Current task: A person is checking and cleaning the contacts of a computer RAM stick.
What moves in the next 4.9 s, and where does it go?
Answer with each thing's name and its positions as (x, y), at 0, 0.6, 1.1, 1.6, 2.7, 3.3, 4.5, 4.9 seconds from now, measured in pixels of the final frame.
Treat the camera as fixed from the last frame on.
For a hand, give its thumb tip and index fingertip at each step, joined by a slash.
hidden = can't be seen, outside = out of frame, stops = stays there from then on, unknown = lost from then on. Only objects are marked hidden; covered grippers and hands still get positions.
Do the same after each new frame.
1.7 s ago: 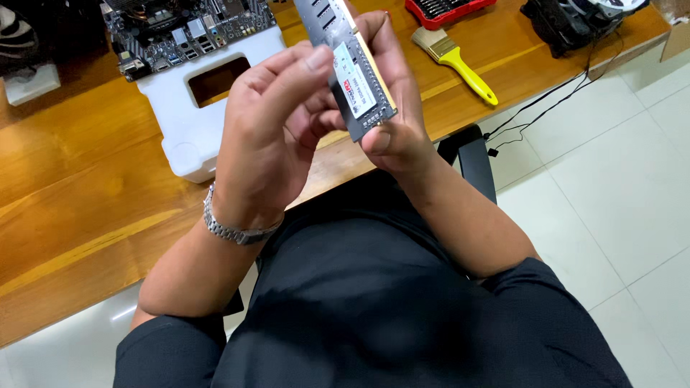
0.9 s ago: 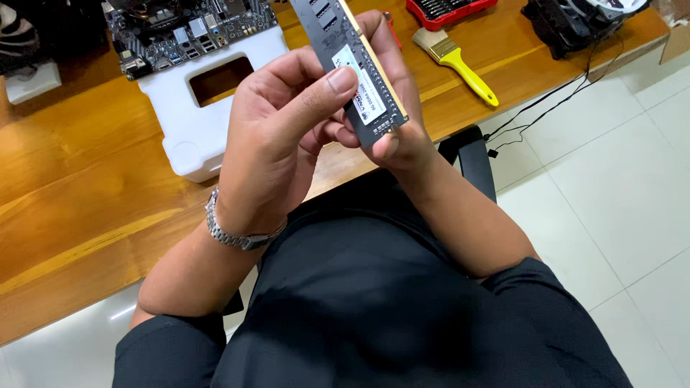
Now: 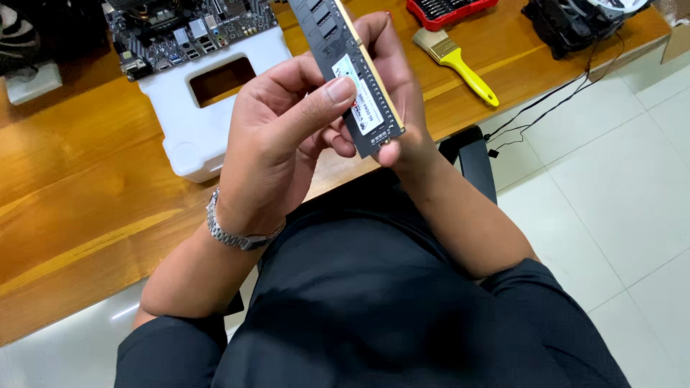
black RAM stick: (345, 65) (350, 67) (343, 63) (337, 58) (327, 60) (325, 64) (339, 107) (337, 133)
left hand: (349, 89)/(346, 98) (355, 94)/(348, 103) (349, 92)/(342, 101) (341, 83)/(338, 97) (334, 87)/(327, 102) (334, 90)/(330, 102) (345, 126)/(341, 132) (346, 145)/(338, 149)
right hand: (390, 159)/(356, 57) (402, 158)/(358, 62) (391, 154)/(357, 60) (381, 140)/(356, 59) (392, 166)/(400, 181) (407, 201)/(409, 201) (404, 213)/(394, 203) (390, 200)/(388, 200)

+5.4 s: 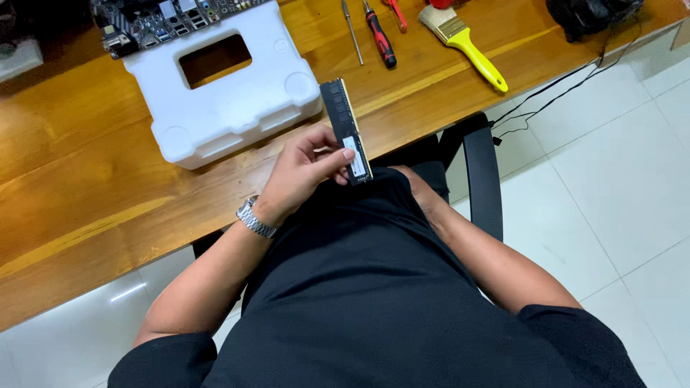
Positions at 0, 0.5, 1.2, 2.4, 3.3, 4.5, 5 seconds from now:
black RAM stick: (346, 131) (353, 144) (356, 148) (358, 153) (357, 151) (347, 142) (343, 141)
left hand: (354, 152)/(350, 147) (357, 167)/(350, 163) (357, 170)/(350, 168) (357, 175)/(352, 172) (357, 174)/(351, 171) (352, 164)/(348, 159) (349, 160)/(344, 157)
right hand: (385, 182)/(380, 182) (373, 185)/(370, 184) (373, 188)/(372, 187) (371, 183)/(371, 186) (370, 186)/(369, 189) (417, 176)/(407, 181) (424, 236)/(422, 231)

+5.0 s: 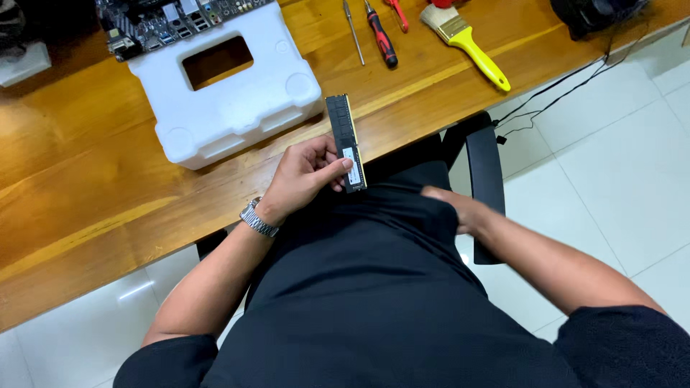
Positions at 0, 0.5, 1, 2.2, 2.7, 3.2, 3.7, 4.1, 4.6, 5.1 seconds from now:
black RAM stick: (345, 143) (345, 146) (350, 150) (361, 161) stops
left hand: (350, 163)/(346, 159) (350, 166)/(346, 161) (354, 171)/(348, 167) (359, 182)/(354, 181) stops
right hand: (427, 238)/(425, 233) (400, 219)/(405, 217) (375, 200)/(386, 203) (372, 197)/(371, 195) stops

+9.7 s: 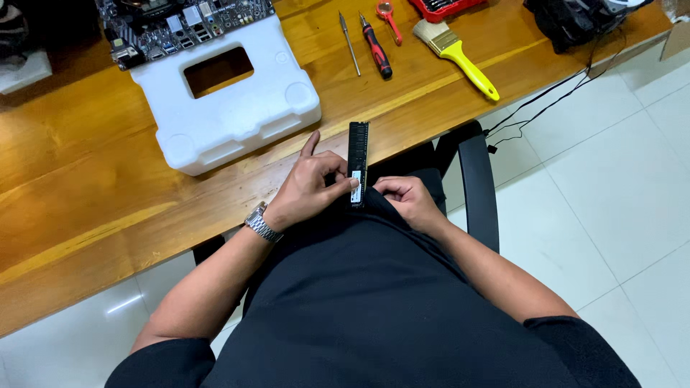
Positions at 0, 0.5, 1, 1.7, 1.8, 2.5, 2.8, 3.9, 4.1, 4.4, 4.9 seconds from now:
black RAM stick: (357, 164) (355, 160) (359, 165) (358, 164) (359, 165) (357, 162) (355, 163) (349, 132) (356, 128) (362, 128) (354, 124)
left hand: (357, 183)/(344, 184) (356, 180)/(344, 181) (359, 184)/(345, 185) (358, 182)/(344, 185) (358, 182)/(345, 185) (357, 182)/(344, 183) (354, 181)/(344, 181) (358, 146)/(347, 147) (364, 145)/(355, 146) stops
right hand: (370, 197)/(371, 200) (368, 199)/(369, 202) (373, 191)/(369, 193) (371, 189)/(369, 193) (370, 189)/(368, 193) (369, 193)/(367, 194) (369, 196)/(368, 196) (366, 190)/(370, 190) (365, 186)/(375, 186) stops

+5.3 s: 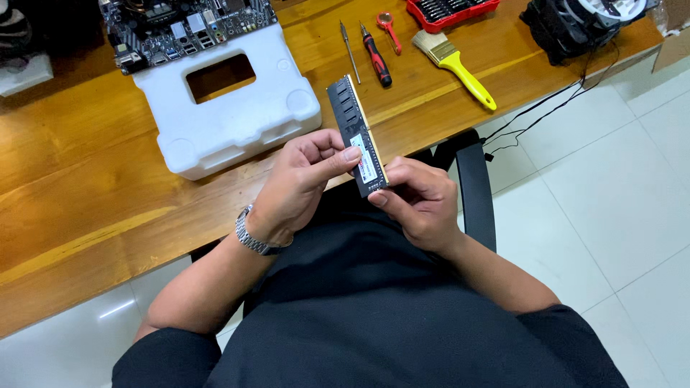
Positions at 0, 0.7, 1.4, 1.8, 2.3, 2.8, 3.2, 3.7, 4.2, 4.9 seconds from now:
black RAM stick: (357, 135) (345, 131) (340, 137) (344, 153) (340, 151) (340, 149) (335, 150) (334, 150) (333, 148) (333, 138)
left hand: (364, 150)/(361, 155) (354, 148)/(351, 152) (295, 137)/(315, 141) (297, 167)/(326, 177) (296, 169)/(322, 166) (297, 170)/(323, 170) (299, 174)/(323, 181) (296, 172)/(326, 194) (293, 173)/(315, 173) (263, 154)/(292, 162)
right hand: (368, 191)/(374, 194) (376, 182)/(378, 190) (418, 152)/(419, 167) (439, 164)/(438, 176) (434, 153)/(435, 165) (434, 148)/(432, 159) (428, 139)/(426, 147) (428, 138)/(427, 149) (428, 139)/(425, 151) (421, 134)/(422, 148)

